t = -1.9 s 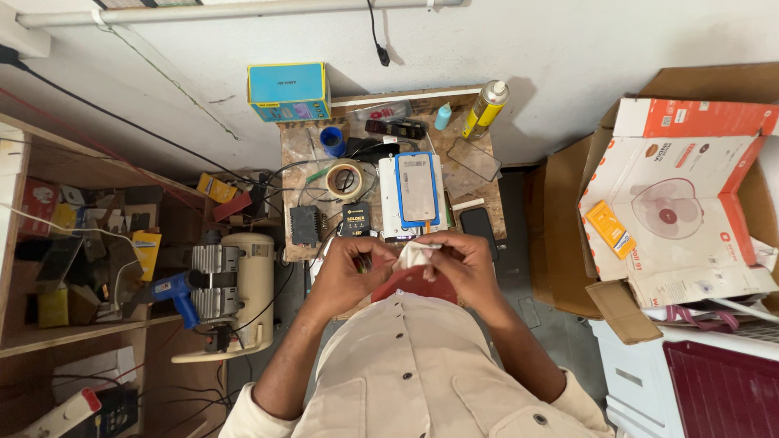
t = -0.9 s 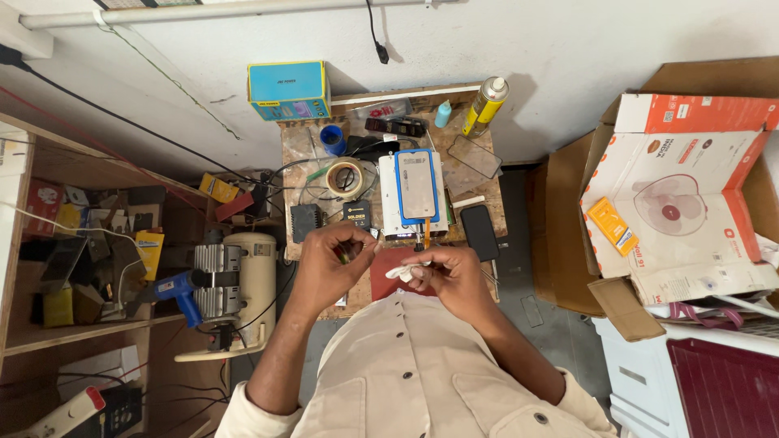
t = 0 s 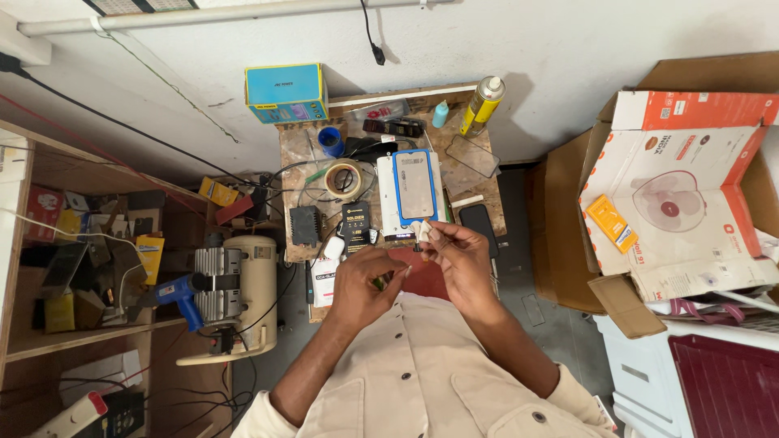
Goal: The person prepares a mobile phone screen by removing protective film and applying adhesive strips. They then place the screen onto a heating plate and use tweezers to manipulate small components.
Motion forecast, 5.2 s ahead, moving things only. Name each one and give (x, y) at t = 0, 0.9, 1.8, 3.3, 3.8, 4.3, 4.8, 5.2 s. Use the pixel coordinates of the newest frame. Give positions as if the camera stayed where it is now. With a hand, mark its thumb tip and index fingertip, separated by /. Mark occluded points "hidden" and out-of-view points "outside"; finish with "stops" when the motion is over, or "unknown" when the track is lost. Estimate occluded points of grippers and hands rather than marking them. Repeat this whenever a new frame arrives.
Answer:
small white cloth: (424, 231) (432, 227) (433, 226) (453, 210) (409, 239) (467, 294) (411, 297) (492, 239)
green spool of thin cutting wire: (379, 282) (347, 287) (315, 285) (321, 307) (333, 272) (346, 235) (340, 269) (371, 297)
left hand: (404, 270)/(401, 270) (374, 272)/(370, 272) (341, 269)/(339, 268) (351, 298)/(353, 295) (396, 310)/(388, 308) (372, 229)/(370, 227) (376, 259)/(373, 261) (403, 295)/(405, 293)
right hand: (436, 234)/(429, 225) (443, 230)/(438, 220) (445, 230)/(439, 220) (459, 217)/(458, 205) (425, 237)/(417, 230) (462, 281)/(453, 265) (431, 287)/(423, 278) (490, 250)/(487, 241)

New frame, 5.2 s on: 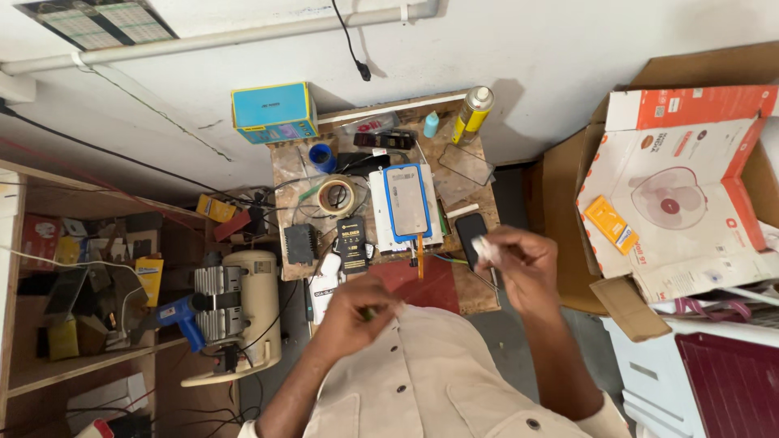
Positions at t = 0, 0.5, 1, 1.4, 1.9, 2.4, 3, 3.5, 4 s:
small white cloth: (486, 249) (465, 358) (399, 356) (416, 271) (419, 292) (424, 278) (423, 309) (432, 314) (418, 322)
green spool of thin cutting wire: (366, 313) (361, 291) (356, 301) (389, 334) (389, 337) (390, 337) (384, 331) (381, 328) (367, 323)
left hand: (399, 309)/(400, 307) (397, 284)/(395, 286) (394, 293)/(391, 294) (413, 331)/(413, 329) (415, 337)/(411, 336) (411, 353)/(430, 323) (402, 345)/(413, 322) (399, 344)/(405, 324) (384, 343)/(384, 328)
right hand: (484, 261)/(481, 251) (469, 338)/(474, 330) (417, 345)/(424, 340) (431, 286)/(435, 279) (434, 304)/(444, 298) (441, 284)/(448, 282) (418, 318)/(426, 311) (412, 326)/(418, 319) (399, 332)/(409, 328)

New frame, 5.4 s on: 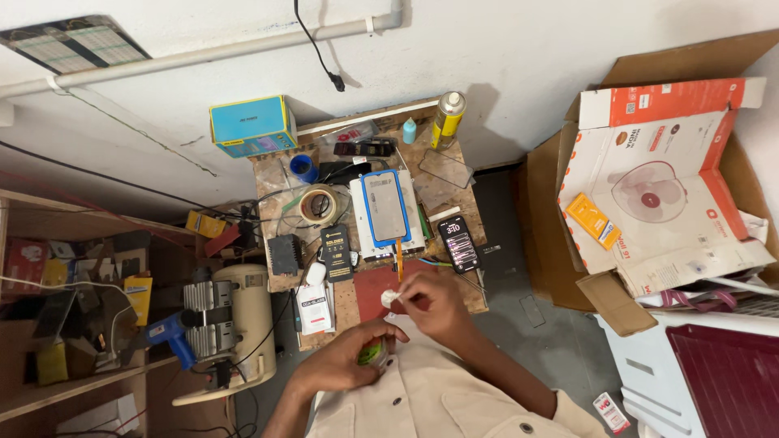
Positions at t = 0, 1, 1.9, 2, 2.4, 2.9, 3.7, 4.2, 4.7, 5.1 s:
small white cloth: (391, 298) (396, 295) (402, 345) (388, 320) (377, 328) (353, 326) (471, 213) (467, 213) (474, 222) (473, 226)
green spool of thin cutting wire: (371, 353) (381, 339) (370, 357) (382, 358) (337, 329) (323, 301) (364, 209) (345, 184) (337, 175) (333, 172)
left hand: (380, 364)/(391, 344) (391, 349)/(400, 331) (402, 360)/(399, 348) (404, 374)/(406, 347) (361, 347)/(361, 326) (329, 320)/(336, 302) (370, 218)/(372, 203) (360, 188)/(355, 179) (346, 185)/(347, 174) (352, 172)/(346, 171)
right hand: (399, 308)/(402, 305) (404, 299)/(408, 268) (405, 340)/(384, 290) (394, 322)/(387, 276) (379, 320)/(373, 284) (362, 321)/(344, 267) (455, 216)/(448, 214) (454, 215)/(446, 203) (462, 227)/(454, 214) (461, 232)/(453, 216)

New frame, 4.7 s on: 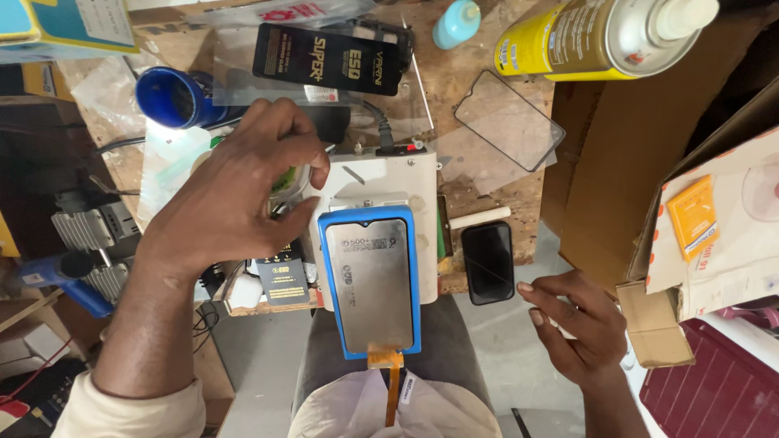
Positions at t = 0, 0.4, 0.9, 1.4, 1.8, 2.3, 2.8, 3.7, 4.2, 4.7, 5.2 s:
small white cloth: (564, 321) (558, 325) (543, 325) (532, 333) (532, 335) (528, 336) (515, 340) (469, 299) (492, 357) (520, 346) (501, 294)
green spool of thin cutting wire: (286, 183) (274, 184) (265, 178) (259, 175) (255, 170) (252, 171) (247, 172) (148, 167) (234, 213) (225, 224) (128, 216)
left hand: (309, 206)/(311, 184) (324, 184)/(310, 175) (318, 177)/(303, 172) (311, 175)/(300, 167) (306, 173)/(298, 160) (305, 175)/(296, 162) (295, 177)/(287, 164) (205, 152)/(193, 155) (280, 212)/(304, 191) (259, 227)/(298, 197) (174, 215)/(207, 182)
right hand: (532, 305)/(527, 285) (526, 310)/(523, 288) (516, 314)/(509, 292) (506, 321)/(495, 298) (506, 321)/(498, 297) (499, 324)/(488, 299) (485, 333)/(472, 307) (442, 289)/(429, 263) (467, 352)/(451, 325) (493, 339)/(485, 316) (470, 285)/(464, 259)

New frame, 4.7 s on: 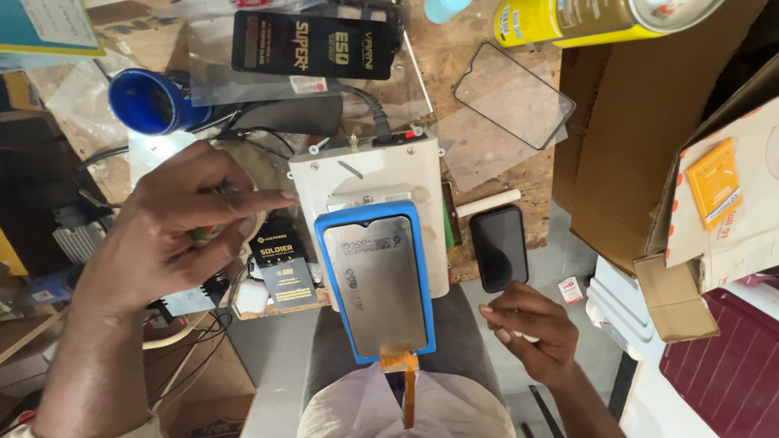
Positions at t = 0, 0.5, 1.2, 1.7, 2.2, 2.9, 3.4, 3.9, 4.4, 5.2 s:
small white cloth: (523, 336) (501, 285) (535, 379) (553, 345) (540, 305) (529, 303) (591, 355) (567, 307) (574, 267) (541, 247)
green spool of thin cutting wire: (204, 231) (104, 229) (267, 222) (211, 257) (143, 255) (144, 282) (243, 273) (210, 282) (172, 305) (150, 327)
left hand: (242, 231)/(280, 198) (155, 223)/(185, 188) (291, 246)/(330, 219) (247, 254)/(286, 220) (178, 248)/(212, 212) (178, 268)/(203, 233) (268, 262)/(309, 226) (237, 268)/(273, 232) (201, 298)/(229, 253) (173, 319)/(196, 273)
right hand: (496, 329)/(486, 307) (468, 277)/(460, 251) (509, 372)/(498, 354) (527, 334)/(521, 315) (512, 292)/(503, 272) (495, 291)/(491, 278) (565, 338)/(559, 327) (565, 313)/(561, 297) (549, 259)/(542, 246) (509, 241)/(503, 225)

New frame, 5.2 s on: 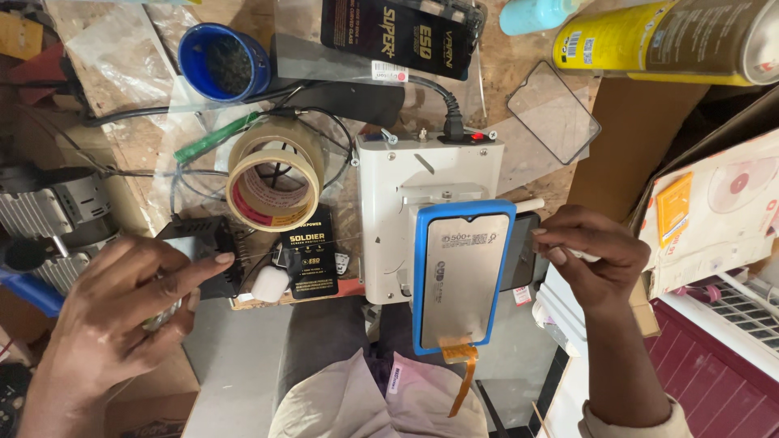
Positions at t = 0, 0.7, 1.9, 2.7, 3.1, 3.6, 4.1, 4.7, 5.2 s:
small white cloth: (579, 254) (556, 244) (725, 193) (635, 208) (582, 216) (572, 218) (621, 260) (684, 314) (635, 250)
green spool of thin cutting wire: (162, 316) (163, 337) (352, 323) (308, 380) (286, 399) (227, 379) hidden hidden hidden
left hand: (184, 308)/(219, 258) (188, 328)/(205, 283) (366, 310)/(380, 249) (322, 367)/(320, 317) (299, 384)/(296, 339) (246, 367)/(230, 321) (272, 325)/(261, 280) (336, 270)/(390, 224) (256, 318)/(277, 273)
right hand: (548, 246)/(542, 231) (522, 233)/(528, 223) (684, 178)/(685, 185) (599, 204)/(600, 203) (552, 219)/(548, 205) (537, 212)/(541, 209) (588, 248)/(592, 248) (655, 300)/(654, 302) (601, 243)/(607, 238)

